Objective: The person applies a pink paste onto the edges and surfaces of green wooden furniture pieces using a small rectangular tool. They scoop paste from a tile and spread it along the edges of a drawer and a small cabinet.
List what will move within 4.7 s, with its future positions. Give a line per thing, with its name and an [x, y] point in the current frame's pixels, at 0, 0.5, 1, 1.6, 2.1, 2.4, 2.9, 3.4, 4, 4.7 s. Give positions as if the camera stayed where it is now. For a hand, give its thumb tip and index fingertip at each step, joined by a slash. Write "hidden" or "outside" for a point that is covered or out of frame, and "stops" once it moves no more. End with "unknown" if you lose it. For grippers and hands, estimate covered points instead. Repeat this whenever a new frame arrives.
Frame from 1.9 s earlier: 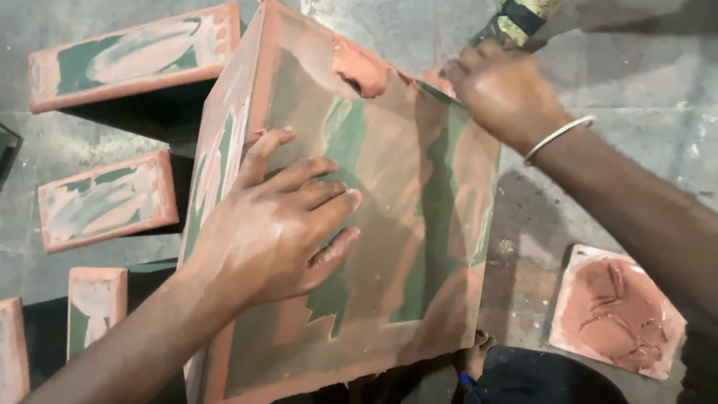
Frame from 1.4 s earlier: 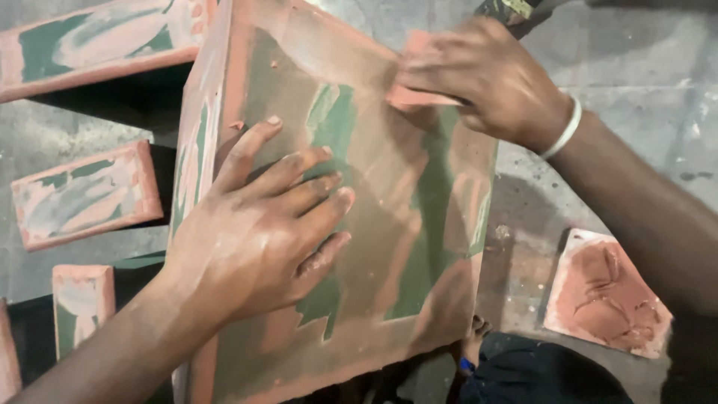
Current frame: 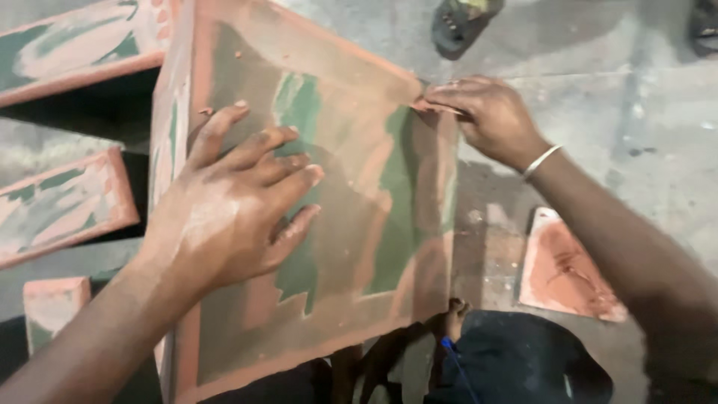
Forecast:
small green wooden cabinet: [309, 185] [281, 196] [263, 197] [278, 194] [264, 206] [267, 211] [266, 205] [269, 201] [276, 198] [277, 200]
small rectangular putty scraper: [438, 105] [423, 107] [367, 43] [449, 97] [435, 61] [383, 127] [448, 106] [466, 106] [482, 107] [482, 98]
left hand: [309, 208]/[311, 171] [300, 208]/[300, 172] [295, 213]/[296, 171] [291, 204]/[296, 162] [287, 208]/[291, 168] [289, 211]/[293, 172] [289, 209]/[295, 168] [291, 208]/[297, 165] [299, 211]/[305, 170] [302, 214]/[306, 177]
right hand: [452, 106]/[427, 93] [433, 129]/[433, 117] [375, 39]/[382, 55] [450, 85]/[453, 92] [433, 65]/[434, 69] [395, 155]/[388, 133] [433, 99]/[440, 116] [471, 100]/[471, 113] [488, 97]/[486, 106] [487, 94]/[487, 102]

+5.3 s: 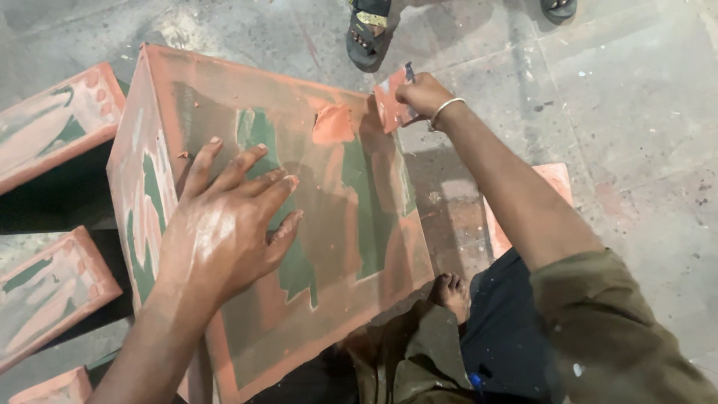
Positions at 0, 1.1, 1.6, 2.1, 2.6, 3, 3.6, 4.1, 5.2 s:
small green wooden cabinet: [275, 213] [274, 206] [270, 210] [269, 210] [253, 215] [227, 247] [214, 255] [193, 260] [194, 268]
small rectangular putty scraper: [395, 99] [415, 118] [412, 109] [404, 117] [343, 96] [298, 75] [344, 97] [214, 93] [254, 115]
left hand: [294, 214]/[288, 183] [290, 210]/[286, 179] [286, 209]/[282, 178] [286, 208]/[283, 177] [254, 189]/[231, 113] [196, 201]/[129, 125] [198, 201]/[143, 124] [169, 212]/[36, 158] [120, 218]/[88, 120]
right hand: [402, 92]/[404, 101] [425, 132]/[402, 120] [419, 123]/[404, 111] [402, 110]/[402, 115] [337, 84]/[344, 98] [298, 78]/[285, 64] [333, 89]/[339, 88] [191, 96]/[210, 96] [260, 125]/[273, 124]

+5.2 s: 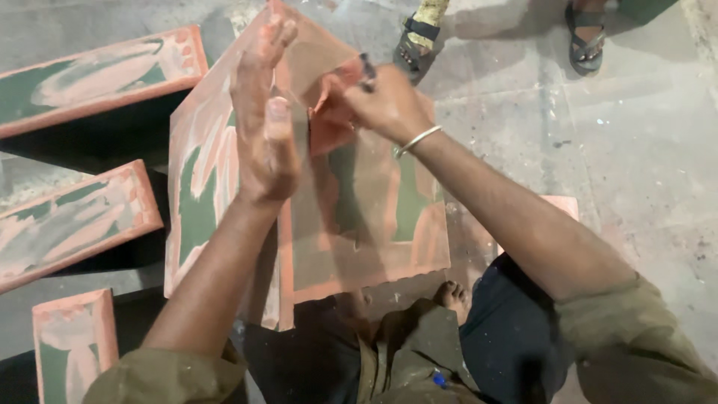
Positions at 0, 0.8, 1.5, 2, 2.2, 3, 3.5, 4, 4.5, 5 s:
small green wooden cabinet: [309, 168] [303, 169] [307, 166] [313, 165] [312, 163] [298, 169] [337, 185] [360, 186] [388, 188] [384, 186]
small rectangular putty scraper: [346, 88] [367, 197] [372, 187] [382, 170] [369, 187] [575, 202] [651, 208] [567, 264] [533, 273] [510, 264]
left hand: [279, 106]/[275, 33] [301, 106]/[313, 57] [315, 102]/[330, 79] [326, 121]/[331, 93] [327, 117]/[328, 88] [285, 280]/[308, 255] [406, 286]/[428, 273] [520, 282]/[529, 272] [535, 278]/[549, 262] [516, 293]/[531, 270]
right hand: [350, 95]/[356, 100] [380, 205]/[363, 182] [387, 215]/[368, 186] [397, 190]/[384, 169] [377, 201]/[371, 190] [588, 203]/[582, 199] [661, 213]/[660, 202] [569, 267]/[565, 270] [526, 286]/[527, 271] [499, 274]/[499, 270]

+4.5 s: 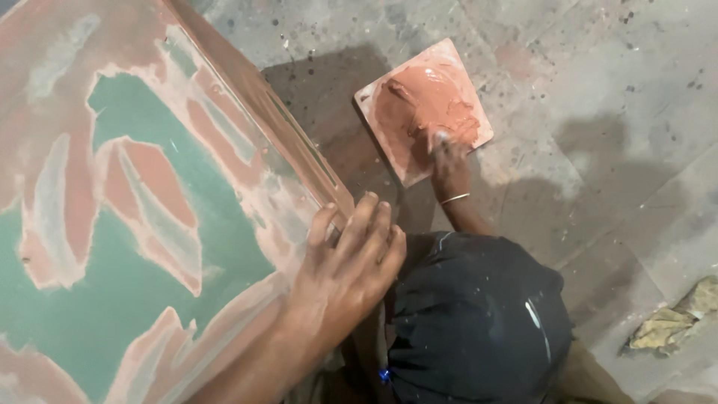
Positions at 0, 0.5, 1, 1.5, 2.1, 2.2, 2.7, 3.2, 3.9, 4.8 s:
small green wooden cabinet: [157, 208] [150, 208] [156, 218] [159, 219] [167, 209] [167, 209] [167, 209] [167, 209] [167, 209] [164, 184]
small rectangular putty scraper: [440, 139] [417, 134] [396, 120] [420, 86] [400, 124] [419, 103] [415, 115] [484, 115] [511, 158] [469, 141]
square tile with pink paste: [424, 111] [424, 111] [424, 111] [424, 111] [424, 111] [424, 111] [424, 111] [423, 127] [466, 159] [451, 145]
left hand: [380, 263]/[392, 228] [360, 301]/[367, 263] [341, 314]/[343, 277] [345, 320]/[346, 281] [405, 317]/[418, 266] [406, 316]/[418, 261] [408, 183]/[388, 165] [415, 192]/[396, 175] [468, 229]/[466, 213] [345, 265]/[343, 255]
right hand: [438, 158]/[433, 140] [409, 153]/[408, 147] [397, 113]/[409, 98] [405, 86]/[410, 96] [402, 126]/[403, 118] [406, 124]/[408, 109] [411, 128]/[413, 122] [489, 108]/[486, 112] [513, 156]/[515, 154] [454, 149]/[454, 147]

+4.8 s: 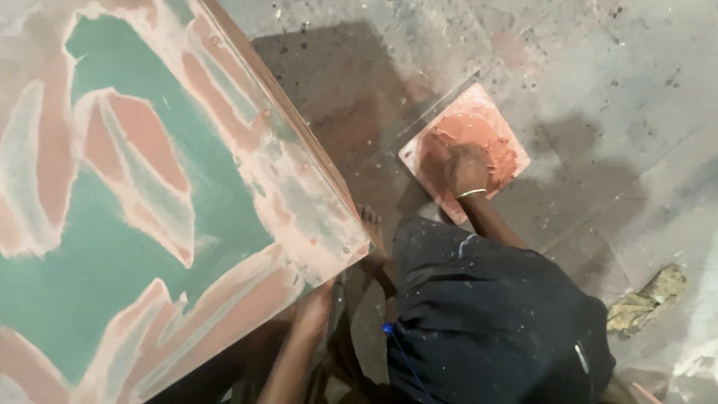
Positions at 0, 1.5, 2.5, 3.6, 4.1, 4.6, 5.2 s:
small green wooden cabinet: [151, 180] [15, 279] outside outside outside outside outside
small rectangular putty scraper: [458, 157] [488, 254] outside outside outside [229, 305] [212, 324]
left hand: [331, 273]/[329, 263] [41, 393]/[63, 339] [173, 366]/[189, 317] outside [154, 291]/[117, 278] outside outside
right hand: [444, 164]/[443, 162] [569, 293]/[529, 249] outside outside outside [249, 318]/[221, 274] [230, 334]/[201, 280]

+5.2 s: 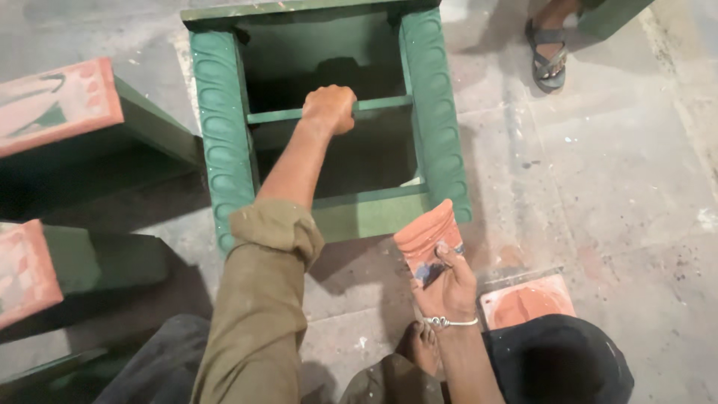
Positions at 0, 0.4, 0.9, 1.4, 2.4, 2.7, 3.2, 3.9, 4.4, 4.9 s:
small green wooden cabinet: [328, 121] [329, 121] [328, 126] [347, 118] [312, 231] [308, 243] [309, 230] [303, 227] [307, 231] [309, 231]
small rectangular putty scraper: [430, 244] [433, 246] [434, 242] [437, 229] [350, 242] [286, 278] [267, 331] [258, 326] [244, 318] [258, 322]
left hand: [342, 119]/[347, 114] [341, 119]/[350, 114] [337, 125]/[345, 118] [388, 164]/[371, 125] [356, 317]/[357, 277] [302, 376]/[289, 361] [186, 285]/[186, 273] [165, 290]/[195, 267] [164, 294]/[200, 266] [171, 291]/[203, 267]
right hand: [444, 245]/[434, 222] [447, 253]/[439, 225] [446, 247]/[441, 216] [450, 232]/[440, 206] [363, 247]/[348, 220] [295, 282]/[287, 283] [300, 335]/[262, 331] [285, 323]/[264, 324] [272, 329]/[244, 334] [288, 331]/[270, 332]

